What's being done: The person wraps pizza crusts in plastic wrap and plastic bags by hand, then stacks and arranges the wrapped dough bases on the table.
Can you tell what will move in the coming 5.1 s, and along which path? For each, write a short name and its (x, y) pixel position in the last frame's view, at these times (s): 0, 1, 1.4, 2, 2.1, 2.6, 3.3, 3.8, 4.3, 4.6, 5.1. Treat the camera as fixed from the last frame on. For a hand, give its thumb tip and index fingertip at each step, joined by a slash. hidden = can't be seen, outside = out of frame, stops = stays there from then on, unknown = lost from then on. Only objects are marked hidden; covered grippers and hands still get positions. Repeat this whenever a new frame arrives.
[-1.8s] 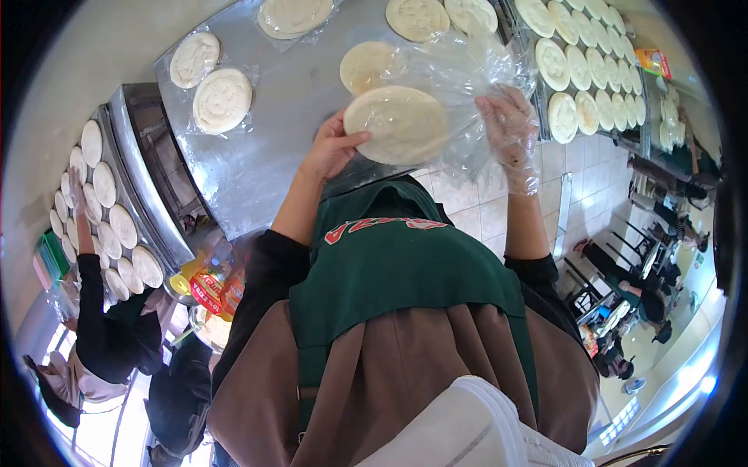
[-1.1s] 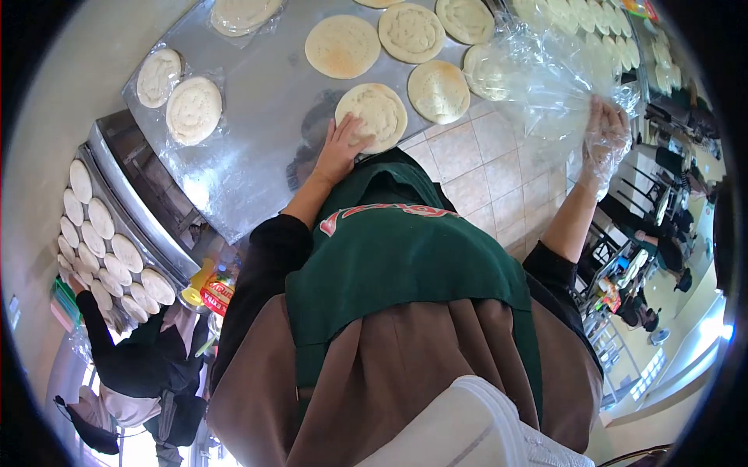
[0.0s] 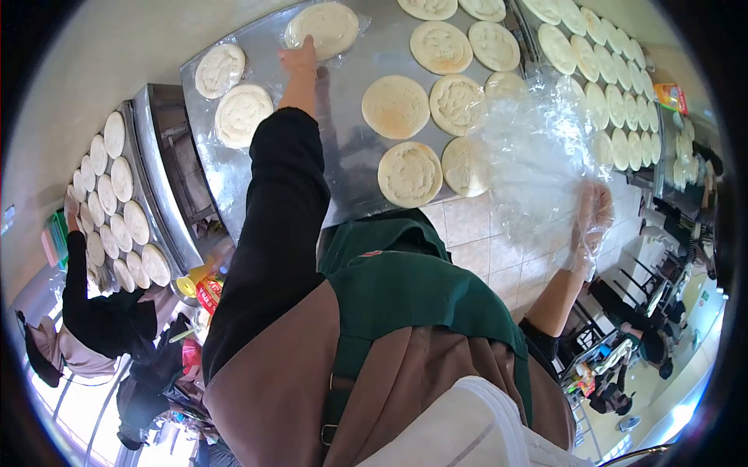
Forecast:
bunch of clear plastic bags: (538, 163) (506, 125) (481, 123) (489, 128) (486, 120) (464, 121) (476, 116) (574, 162) (600, 154) (631, 174) (631, 207)
plastic-wrapped pizza crust: (323, 30) (233, 118) (239, 108) (245, 158) (257, 167) (278, 173) (293, 196) stops
plastic-wrapped pizza crust: (243, 116) (250, 118) (252, 119) (274, 165) (283, 174) (298, 185) (288, 165) stops
plastic-wrapped pizza crust: (220, 70) (220, 70) (220, 70) (220, 70) (220, 70) (220, 70) (220, 70) (222, 65) (265, 196) (285, 188) (274, 194)
left hand: (311, 40)/(278, 53) (224, 132)/(222, 127) (225, 125)/(225, 143) (259, 188)/(233, 175) (270, 200)/(243, 186) (283, 210)/(256, 193) (236, 158)/(229, 143) (211, 76)/(212, 76) (237, 203)/(230, 188) (294, 165)/(279, 143) (505, 196)/(528, 185)
right hand: (587, 184)/(585, 185) (563, 140)/(567, 131) (546, 133)/(547, 126) (553, 130)/(555, 124) (550, 126)/(553, 119) (532, 115)/(533, 105) (544, 120)/(544, 114) (617, 205)/(618, 199) (635, 200)/(636, 195) (648, 220)/(650, 216) (643, 247)/(643, 246)

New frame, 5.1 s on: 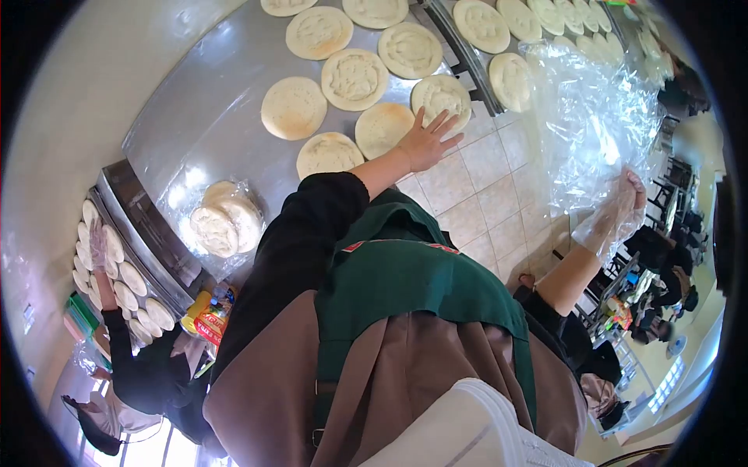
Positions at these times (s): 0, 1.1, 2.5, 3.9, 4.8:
bunch of clear plastic bags: (594, 123) (579, 101) (397, 95) (346, 120) (276, 265)
plastic-wrapped pizza crust: (237, 224) (237, 224) hidden (233, 242) (217, 288)
plastic-wrapped pizza crust: (226, 198) (226, 198) (226, 198) (212, 221) (201, 236)
plastic-wrapped pizza crust: (214, 231) (214, 231) (240, 251) (258, 257) (222, 314)
left hand: (438, 155)/(460, 135) (396, 151)/(395, 124) (228, 275)/(206, 272) (238, 261)/(193, 253) (314, 307)/(289, 297)
right hand: (624, 171)/(625, 169) (619, 137)/(619, 133) (562, 173)/(565, 153) (492, 197)/(492, 173) (337, 271)/(313, 262)

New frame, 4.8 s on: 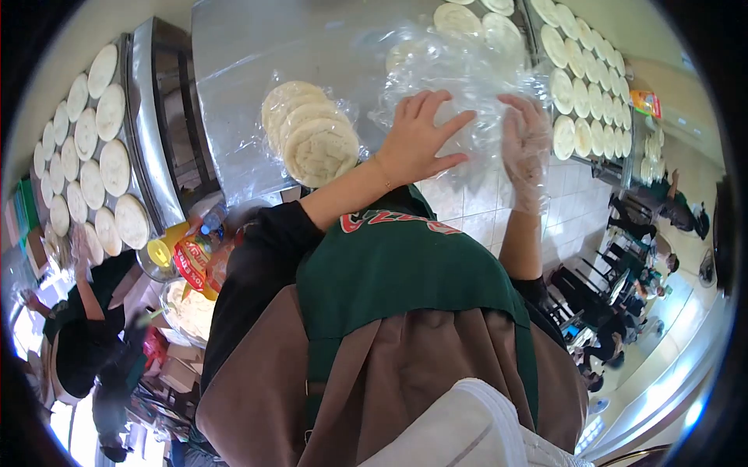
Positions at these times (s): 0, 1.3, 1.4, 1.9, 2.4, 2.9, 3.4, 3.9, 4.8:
bunch of clear plastic bags: (465, 99) (530, 114) (529, 119) (463, 136) (470, 116) (474, 96) (483, 111) (477, 120) (483, 116)
plastic-wrapped pizza crust: (321, 152) (326, 155) (325, 146) (476, 107) (484, 107) (483, 75) (494, 104) (493, 110) (474, 99)
left hand: (463, 153)/(473, 120) (313, 150)/(295, 145) (320, 143)/(304, 143) (440, 137)/(465, 135) (433, 137)/(467, 132) (458, 126)/(487, 103) (434, 42)/(457, 29) (418, 6)/(420, 7) (401, 29)/(400, 38)
right hand: (511, 115)/(505, 101) (572, 139)/(588, 111) (571, 146)/(572, 119) (519, 120)/(501, 111) (520, 105)/(502, 103) (512, 94)/(497, 93) (524, 98)/(513, 101) (522, 95)/(506, 99) (521, 103)/(517, 104)

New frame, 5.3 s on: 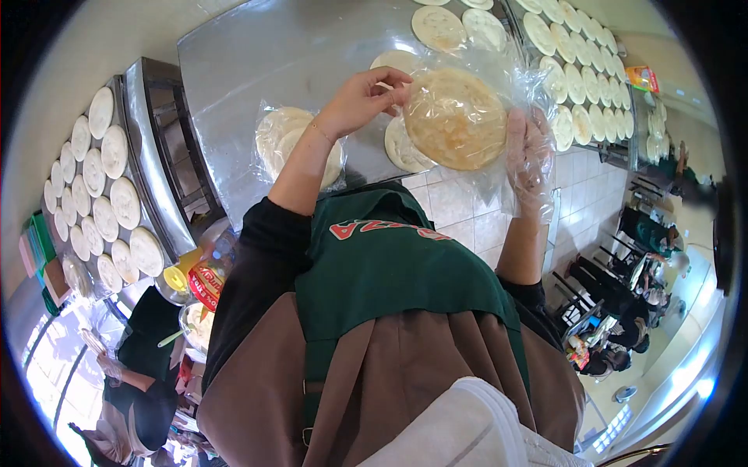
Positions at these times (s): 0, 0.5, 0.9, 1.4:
bunch of clear plastic bags: (485, 126) (509, 131) (525, 131) (514, 116)
plastic-wrapped pizza crust: (456, 118) (454, 89) (391, 6) (387, 28)
left hand: (406, 91)/(411, 86) (415, 97)/(414, 86) (382, 34)/(376, 14) (274, 125)/(258, 121)
right hand: (516, 115)/(509, 112) (541, 123)/(531, 123) (567, 133)/(555, 132) (553, 118)/(550, 111)

